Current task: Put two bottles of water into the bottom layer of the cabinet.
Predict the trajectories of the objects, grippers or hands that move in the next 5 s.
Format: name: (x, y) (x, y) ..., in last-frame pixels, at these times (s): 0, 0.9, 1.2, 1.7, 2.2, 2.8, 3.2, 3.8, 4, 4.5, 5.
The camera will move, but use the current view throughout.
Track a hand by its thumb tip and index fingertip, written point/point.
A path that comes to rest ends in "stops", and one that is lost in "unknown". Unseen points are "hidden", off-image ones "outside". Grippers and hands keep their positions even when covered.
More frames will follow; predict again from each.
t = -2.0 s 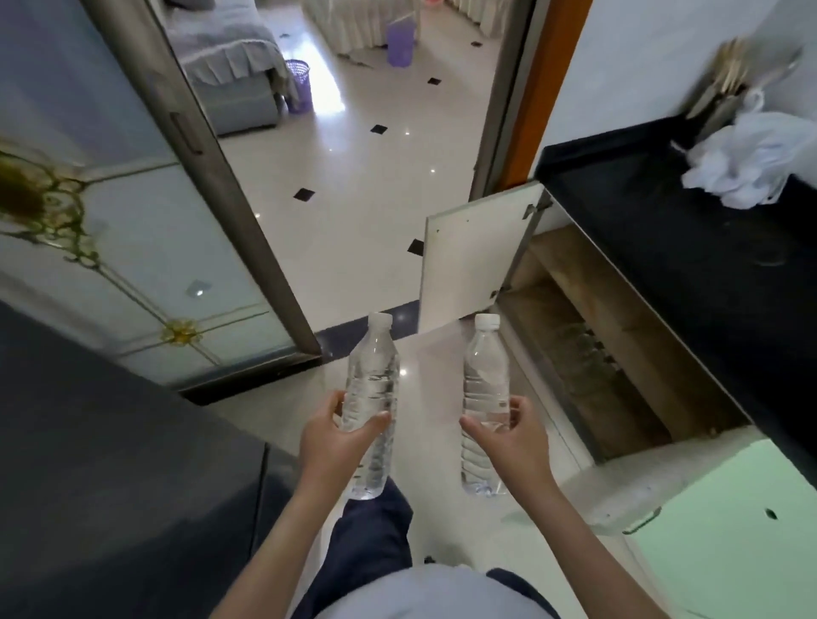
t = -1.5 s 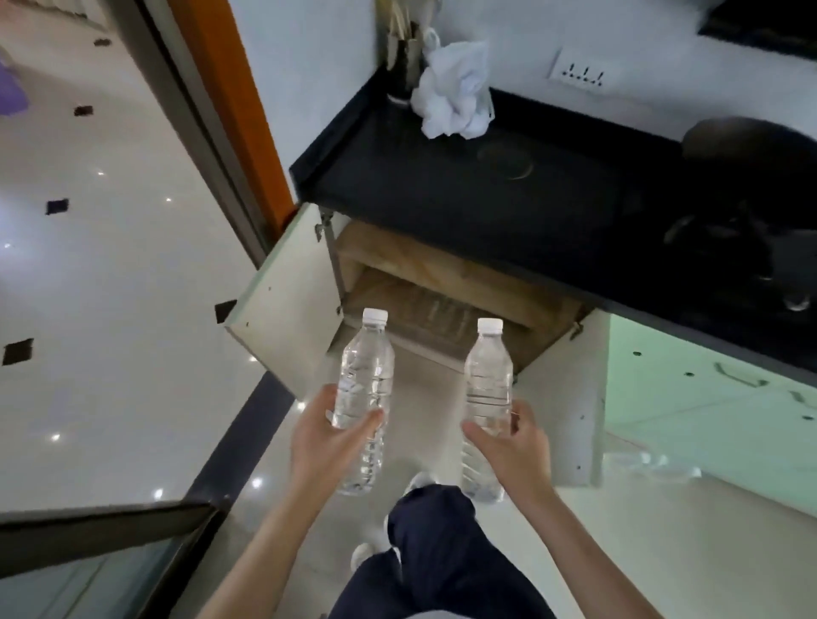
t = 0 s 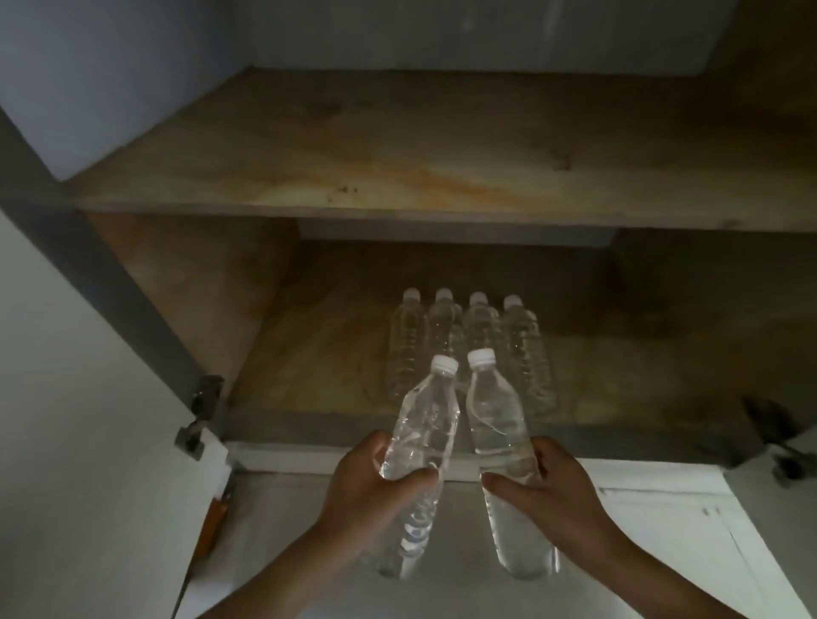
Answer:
clear water bottle with white cap: (419, 466) (421, 338) (423, 343) (410, 353) (408, 356) (406, 353) (407, 354) (416, 303) (416, 303) hidden hidden
clear water bottle with white cap: (507, 462) (471, 339) (469, 343) (468, 338) (468, 340) (467, 337) (465, 336) (499, 334) (499, 334) (499, 334) hidden
clear water bottle with white cap: (406, 345) (406, 345) (406, 345) (381, 332) (373, 340) (370, 339) (371, 343) (372, 299) (372, 299) hidden hidden
left hand: (436, 475)/(407, 470) (438, 327)/(424, 350) (428, 335)/(419, 336) (403, 352)/(391, 333) (417, 400)/(400, 348) (410, 381)/(391, 339) (408, 376)/(379, 334) (406, 401)/(410, 387) (472, 372)/(458, 382) unknown
right hand: (485, 484)/(505, 463) (455, 329)/(478, 347) (454, 328)/(465, 344) (458, 338)/(464, 332) (447, 372)/(466, 324) (449, 366)/(471, 316) (451, 373)/(473, 321) (531, 388)/(536, 366) (750, 403)/(709, 382) unknown

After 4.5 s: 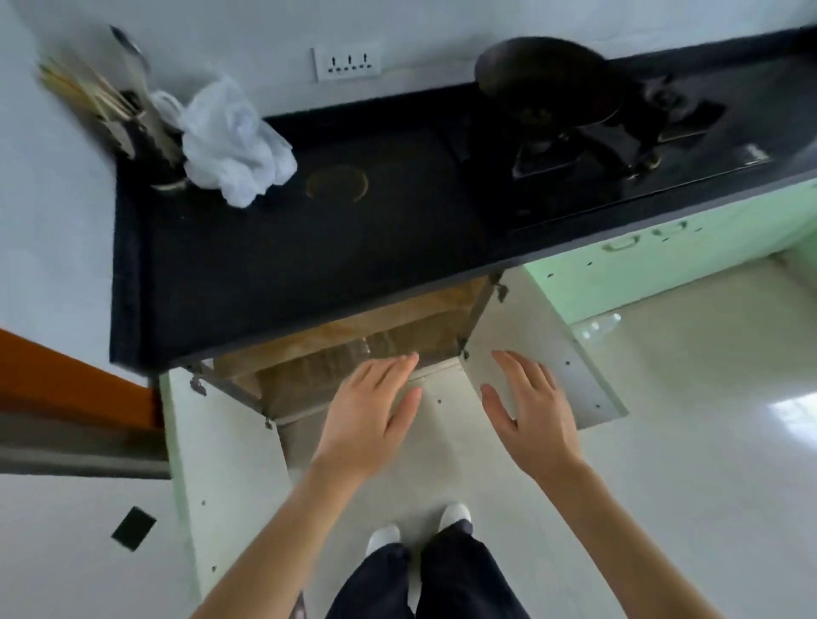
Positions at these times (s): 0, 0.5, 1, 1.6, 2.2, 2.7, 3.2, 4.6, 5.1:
clear water bottle with white cap: (582, 336) (582, 336) (582, 336) (582, 336) (582, 336) (582, 336) (582, 336) (582, 354) (665, 362)
clear water bottle with white cap: (609, 324) (609, 324) (609, 324) (609, 324) (609, 324) (609, 324) (609, 324) (601, 339) (678, 338)
left hand: (414, 386)/(414, 356) (514, 457)/(496, 425) outside/(777, 448) outside (808, 220)/(754, 228) (816, 273)/(773, 277) (631, 342)/(608, 340) (585, 360)/(571, 358) (661, 372)/(653, 372)
right hand: (488, 386)/(496, 362) (689, 567)/(720, 550) outside outside outside outside/(807, 216) (656, 315)/(647, 297) (596, 354)/(594, 343) (675, 354)/(671, 346)

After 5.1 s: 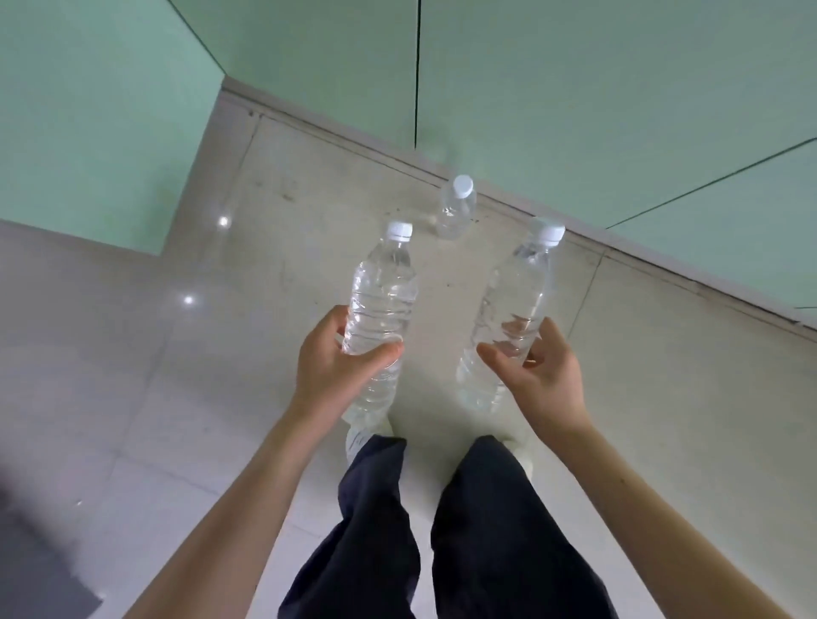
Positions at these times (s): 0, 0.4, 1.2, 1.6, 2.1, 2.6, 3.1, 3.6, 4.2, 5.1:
clear water bottle with white cap: (379, 322) hidden hidden hidden hidden hidden hidden hidden outside outside
clear water bottle with white cap: (509, 319) hidden hidden hidden hidden hidden hidden hidden outside outside

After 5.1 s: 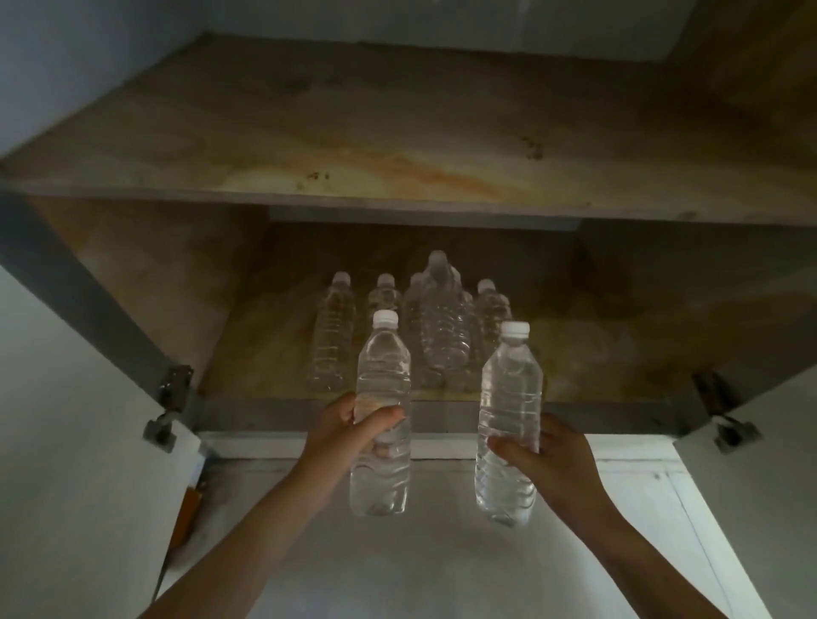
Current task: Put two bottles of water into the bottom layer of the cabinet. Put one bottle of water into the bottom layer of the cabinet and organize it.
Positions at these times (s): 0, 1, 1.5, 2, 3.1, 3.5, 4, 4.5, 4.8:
clear water bottle with white cap: (382, 415) (397, 315) (399, 316) (397, 317) (399, 313) (400, 314) (460, 233) hidden hidden
clear water bottle with white cap: (508, 425) (492, 317) (485, 320) (482, 318) (479, 314) (481, 315) (565, 247) hidden hidden
left hand: (401, 413)/(396, 406) (417, 300)/(401, 323) (410, 291)/(388, 322) (405, 298)/(384, 321) (401, 319)/(388, 301) (394, 350)/(390, 339) (517, 456)/(478, 409) unknown
right hand: (489, 445)/(502, 429) (474, 311)/(481, 323) (469, 301)/(484, 324) (473, 307)/(478, 318) (484, 322)/(488, 313) (497, 344)/(499, 330) (696, 411)/(671, 395) unknown

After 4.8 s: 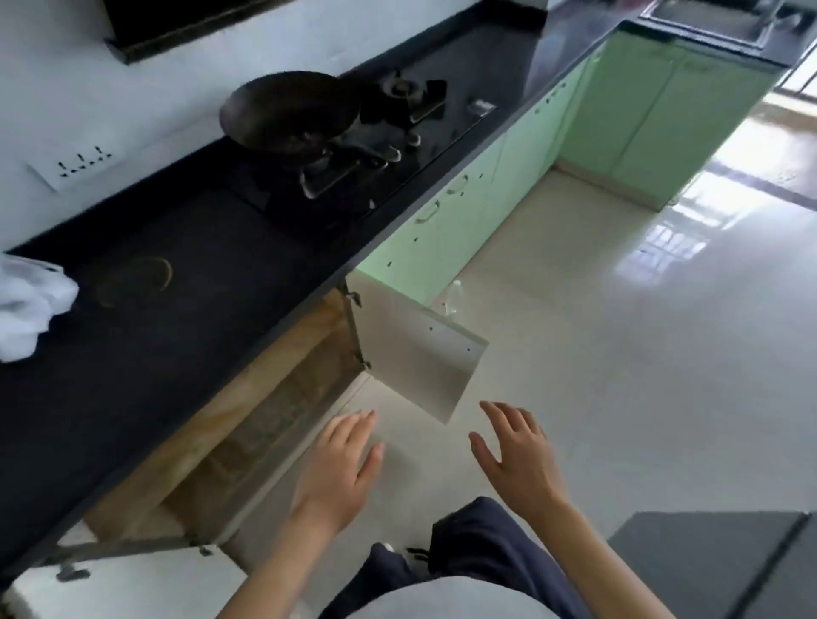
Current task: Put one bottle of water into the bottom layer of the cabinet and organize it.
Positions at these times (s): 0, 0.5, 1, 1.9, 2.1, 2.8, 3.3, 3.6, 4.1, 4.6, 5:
clear water bottle with white cap: (452, 299) (452, 299) (452, 299) (452, 299) (452, 299) (452, 299) (450, 296) (459, 301) (473, 274) (537, 171) (616, 134)
left hand: (382, 439)/(377, 412) (578, 327)/(560, 320) (635, 234)/(614, 236) (563, 152)/(538, 167) (567, 166)/(545, 183) (467, 297)/(456, 302) (455, 323)/(447, 327) (461, 327)/(450, 328) (484, 307)/(472, 312) (560, 191)/(539, 202) (696, 174)/(673, 197)
right hand: (474, 432)/(483, 410) (667, 364)/(674, 349) (708, 241)/(703, 240) (576, 121)/(560, 116) (559, 133)/(541, 127) (473, 272)/(459, 264) (458, 305)/(448, 297) (465, 311)/(457, 303) (484, 286)/(471, 278) (557, 183)/(533, 176) (641, 148)/(616, 140)

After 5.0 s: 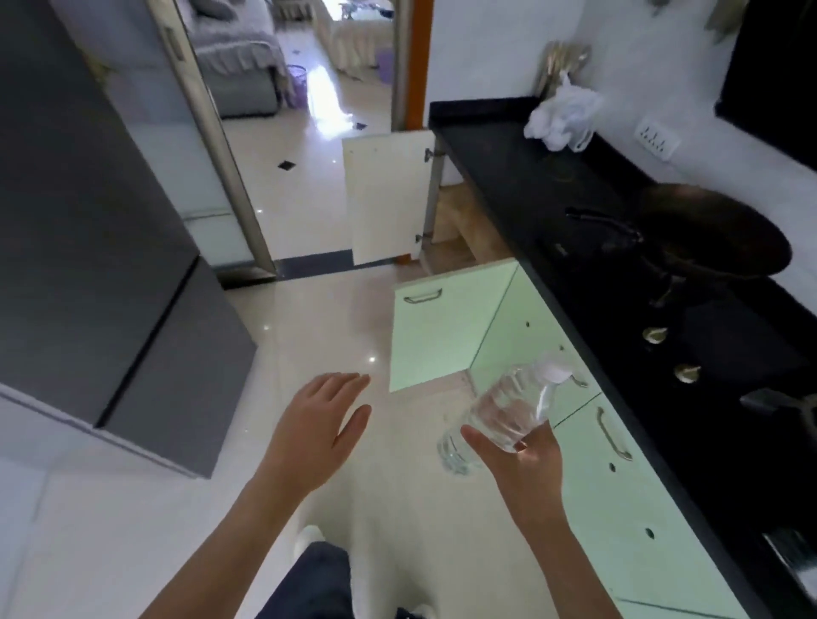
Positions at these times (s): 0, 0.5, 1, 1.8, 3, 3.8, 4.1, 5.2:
clear water bottle with white cap: (503, 416) (255, 364) (299, 275) (411, 196) (438, 275) (454, 272) (461, 281) (477, 309)
left hand: (366, 405)/(368, 384) (127, 388)/(152, 369) (203, 265)/(215, 264) (360, 163)/(369, 173) (426, 257)/(434, 257) (451, 266)/(460, 264) (459, 268)/(466, 265) (465, 281)/(476, 281)
right hand: (462, 441)/(494, 413) (225, 388)/(254, 369) (277, 289)/(297, 282) (390, 198)/(412, 203) (427, 277)/(437, 277) (449, 273)/(455, 271) (460, 280)/(463, 281) (479, 307)/(478, 312)

